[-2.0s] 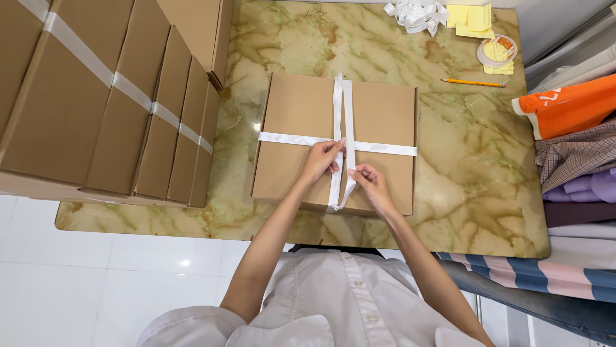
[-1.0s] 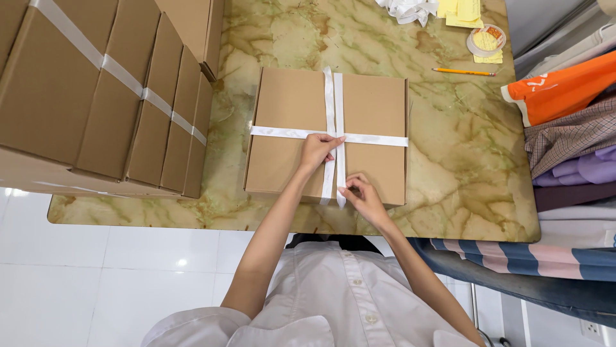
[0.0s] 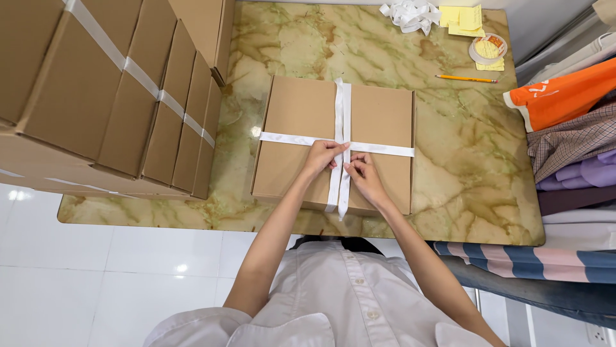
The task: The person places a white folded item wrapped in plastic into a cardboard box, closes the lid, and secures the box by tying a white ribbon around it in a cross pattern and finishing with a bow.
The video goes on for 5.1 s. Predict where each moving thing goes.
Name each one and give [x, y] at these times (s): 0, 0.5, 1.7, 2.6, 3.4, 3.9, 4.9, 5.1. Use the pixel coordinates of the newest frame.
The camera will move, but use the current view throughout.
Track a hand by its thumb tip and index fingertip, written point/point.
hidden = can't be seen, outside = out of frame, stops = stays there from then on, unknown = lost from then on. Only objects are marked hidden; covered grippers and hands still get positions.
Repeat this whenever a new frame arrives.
left hand: [348, 146]/[346, 150] [348, 147]/[345, 150] [348, 147]/[346, 147] [344, 143]/[340, 145] [343, 145]/[340, 147] [347, 141]/[342, 145] [344, 134]/[345, 139] [348, 133]/[349, 139]
right hand: [345, 165]/[349, 175] [339, 176]/[342, 182] [340, 165]/[340, 165] [343, 145]/[336, 157] [348, 141]/[323, 158] [345, 141]/[334, 151] [374, 138]/[383, 133] [376, 133]/[385, 132]

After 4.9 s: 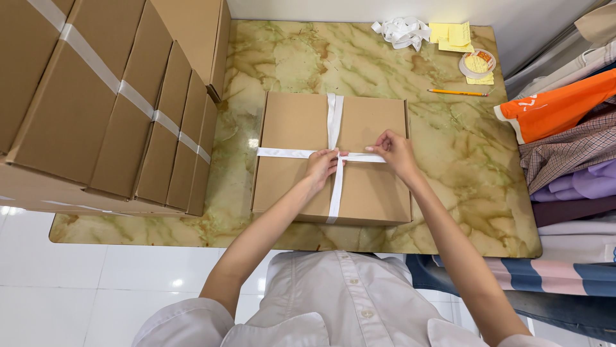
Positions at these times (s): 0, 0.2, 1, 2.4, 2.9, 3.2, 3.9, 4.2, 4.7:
left hand: [339, 147]/[340, 151] [342, 146]/[344, 151] [341, 155]/[322, 150] [328, 150]/[324, 145] [311, 145]/[307, 138] [322, 161]/[323, 155] [269, 162]/[262, 133] [328, 155]/[323, 149] [330, 157]/[322, 152]
right hand: [368, 151]/[377, 146] [370, 146]/[379, 145] [376, 148]/[386, 148] [341, 158]/[344, 154] stops

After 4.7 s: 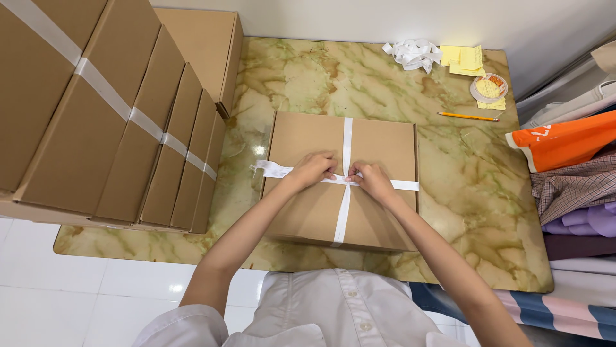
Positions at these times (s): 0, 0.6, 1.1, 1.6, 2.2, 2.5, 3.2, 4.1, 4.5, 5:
left hand: [336, 179]/[328, 173] [327, 180]/[322, 181] [323, 188]/[318, 191] [323, 174]/[328, 176] [338, 160]/[337, 159] [345, 168]/[341, 159] [347, 173]/[350, 171] [341, 175]/[344, 178] [341, 174]/[344, 177] [339, 175]/[340, 178]
right hand: [348, 180]/[350, 177] [352, 178]/[355, 172] [355, 187]/[347, 187] [353, 188]/[345, 193] [352, 191]/[346, 194] [353, 191]/[346, 194] [354, 191]/[347, 194] [353, 187]/[356, 182] [359, 183]/[366, 183] [360, 169]/[353, 170]

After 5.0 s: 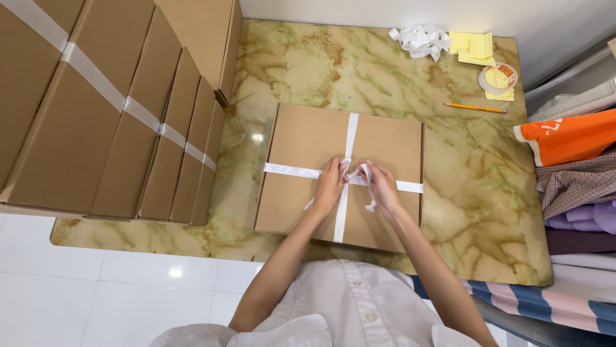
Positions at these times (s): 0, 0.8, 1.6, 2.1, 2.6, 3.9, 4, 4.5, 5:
left hand: [344, 165]/[344, 169] [342, 161]/[343, 165] [342, 165]/[341, 168] [341, 165]/[338, 168] [346, 169]/[343, 169] [345, 178]/[349, 167] [343, 178]/[349, 167] [340, 180]/[347, 171] [343, 172]/[345, 168]
right hand: [366, 159]/[359, 160] [350, 164]/[349, 160] [349, 175]/[351, 169] [350, 173]/[350, 168] [348, 171]/[350, 163] [348, 173]/[343, 171] [348, 175]/[344, 175] [357, 182]/[349, 184] [349, 187]/[344, 180]

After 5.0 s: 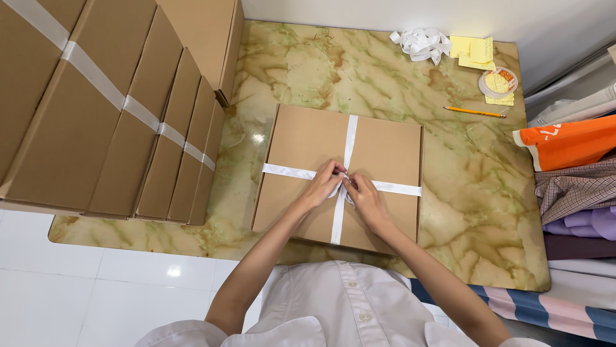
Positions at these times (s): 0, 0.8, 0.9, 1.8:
left hand: [342, 174]/[344, 170] [345, 168]/[340, 171] [344, 169]/[341, 170] [326, 169]/[327, 173]
right hand: [348, 189]/[343, 181] [347, 184]/[343, 180] [347, 181]/[343, 180] [364, 179]/[352, 181]

